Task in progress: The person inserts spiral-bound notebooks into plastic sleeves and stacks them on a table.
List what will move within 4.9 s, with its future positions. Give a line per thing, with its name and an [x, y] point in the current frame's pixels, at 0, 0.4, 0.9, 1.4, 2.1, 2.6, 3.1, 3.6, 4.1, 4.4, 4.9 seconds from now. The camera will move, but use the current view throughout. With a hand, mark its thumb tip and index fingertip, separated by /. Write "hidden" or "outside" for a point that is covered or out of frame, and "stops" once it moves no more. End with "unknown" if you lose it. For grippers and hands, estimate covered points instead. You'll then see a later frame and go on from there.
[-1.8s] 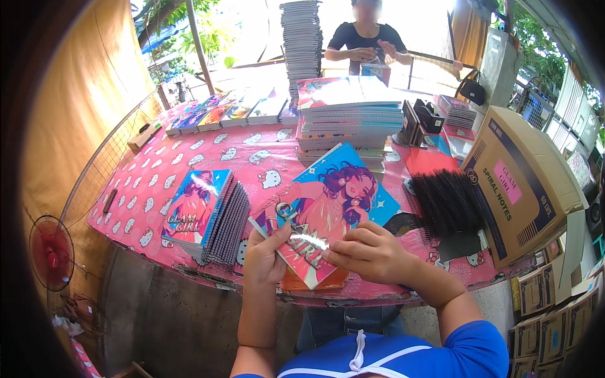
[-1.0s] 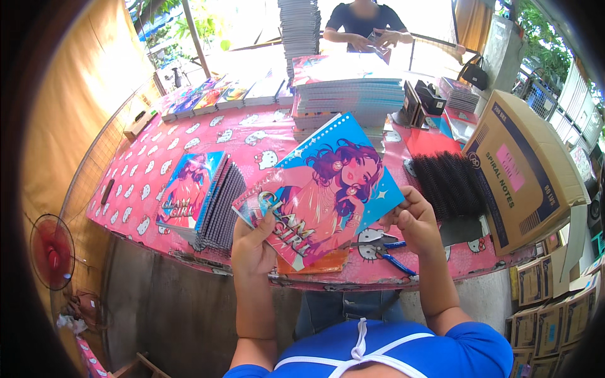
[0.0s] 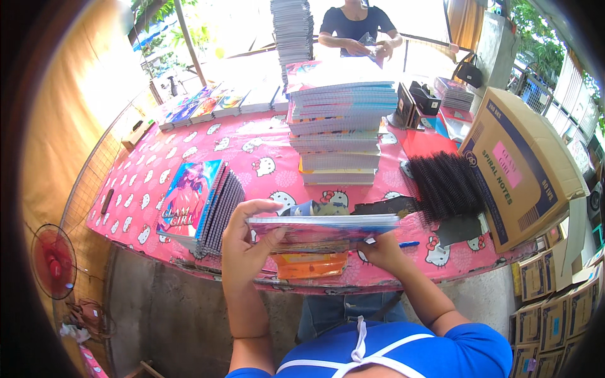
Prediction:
unbound Glam Girl notebook: [323, 227] [312, 236] [316, 238] [322, 234] stops
blue-handled pliers: [406, 245] [406, 245] [406, 245] [406, 245] [372, 225] [376, 222] [374, 223] [364, 226] [359, 220] stops
left hand: [282, 234]/[269, 206] [281, 249]/[256, 223] [256, 228]/[255, 212] [373, 302]/[373, 281] [387, 238]/[389, 229] [386, 237]/[388, 228] [387, 238]/[387, 231] [392, 248]/[394, 235] [390, 242]/[387, 233] stops
right hand: [352, 245]/[352, 231] [342, 265]/[351, 225] [346, 258]/[354, 216] [416, 77]/[425, 67] [392, 74]/[398, 60] [393, 77]/[398, 66] [397, 82]/[402, 71] [395, 84]/[401, 71] [391, 79]/[397, 65] stops

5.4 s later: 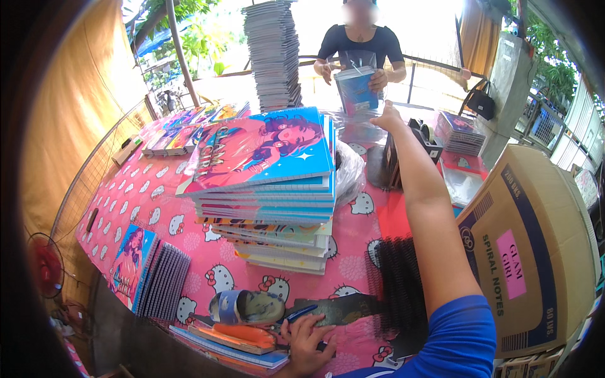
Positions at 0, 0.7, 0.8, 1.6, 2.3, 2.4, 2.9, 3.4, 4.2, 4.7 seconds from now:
bundle of notebooks in clear plastic sleeve: [357, 90] [381, 120] [385, 122] outside outside outside [383, 375] outside outside outside
blue-handled pliers: [299, 317] [298, 315] [299, 316] outside stops
left hand: [337, 340]/[332, 330] [335, 335]/[331, 326] [335, 334]/[331, 325] [382, 338]/[339, 287] outside/[318, 310] outside/[305, 312] outside/[286, 360] outside outside outside
right hand: [370, 122]/[387, 103] [368, 120]/[397, 118] [371, 118]/[399, 117] [359, 367]/[432, 313] outside/[447, 333] outside/[451, 341] unknown

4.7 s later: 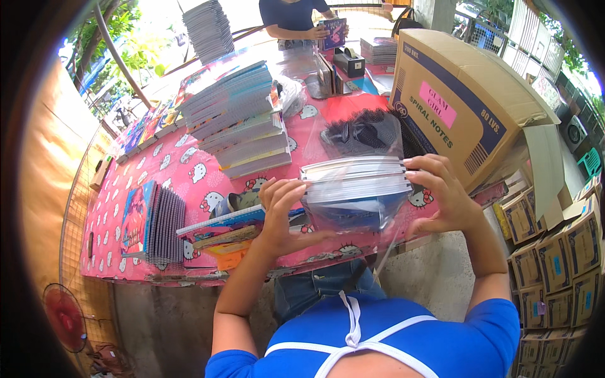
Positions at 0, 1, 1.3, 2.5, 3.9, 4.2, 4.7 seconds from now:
bundle of notebooks in clear plastic sleeve: [355, 192] [354, 191] [354, 190] [354, 189] [353, 196] [365, 187] [342, 173]
left hand: [331, 228]/[309, 186] [347, 212]/[315, 186] [335, 200]/[326, 185] [342, 202]/[319, 183] [311, 182]/[318, 146] [334, 214]/[355, 180] [339, 200]/[327, 119]
right hand: [408, 229]/[408, 175] [391, 207]/[398, 171] [390, 197]/[395, 177] [389, 181]/[402, 175] [368, 219]/[356, 212] [369, 215]/[359, 208] [351, 168]/[348, 162]

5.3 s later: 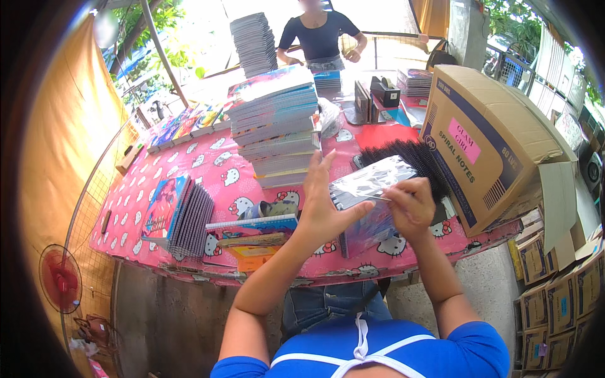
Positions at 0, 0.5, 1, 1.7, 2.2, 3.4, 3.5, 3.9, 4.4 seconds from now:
bundle of notebooks in clear plastic sleeve: [370, 200] [371, 204] [377, 210] [375, 205] [380, 204] [377, 209] [374, 208] [390, 108] [349, 76]
left hand: [366, 210]/[331, 153] [358, 186]/[340, 161] [354, 190]/[353, 174] [370, 240]/[351, 198] [364, 213]/[357, 202] [350, 198]/[352, 180] [342, 191]/[339, 171] [334, 274]/[336, 255] [332, 272]/[332, 265]
right hand: [385, 198]/[387, 188] [395, 169]/[381, 158] [395, 182]/[388, 171] [403, 215]/[406, 190] [406, 199]/[411, 186] [418, 219]/[396, 173] [395, 228]/[393, 183] [410, 92]/[413, 86] [341, 72]/[362, 78]

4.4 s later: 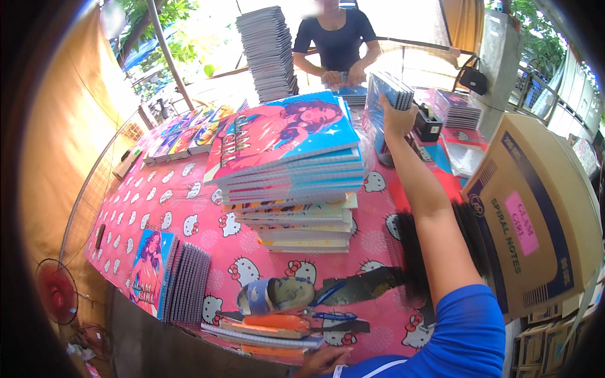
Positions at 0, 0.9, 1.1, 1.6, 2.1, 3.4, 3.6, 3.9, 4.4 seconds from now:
black spiral coil: hidden hidden hidden hidden [398, 222] [335, 336] [334, 331] [332, 350] [328, 341]
left hand: [349, 356]/[349, 348] [354, 356]/[356, 347] [353, 357]/[355, 347] [220, 339]/[180, 314] [232, 330]/[190, 313] [307, 338]/[301, 329] [307, 339]/[302, 333] [306, 356]/[308, 354] [307, 344]/[296, 335]
right hand: [380, 96]/[404, 105] [364, 111]/[400, 100] [382, 91]/[408, 87] [394, 79]/[404, 78] [394, 234]/[399, 230] [336, 344]/[322, 338] [338, 338]/[326, 328] [334, 353]/[325, 346] [332, 345]/[324, 333]

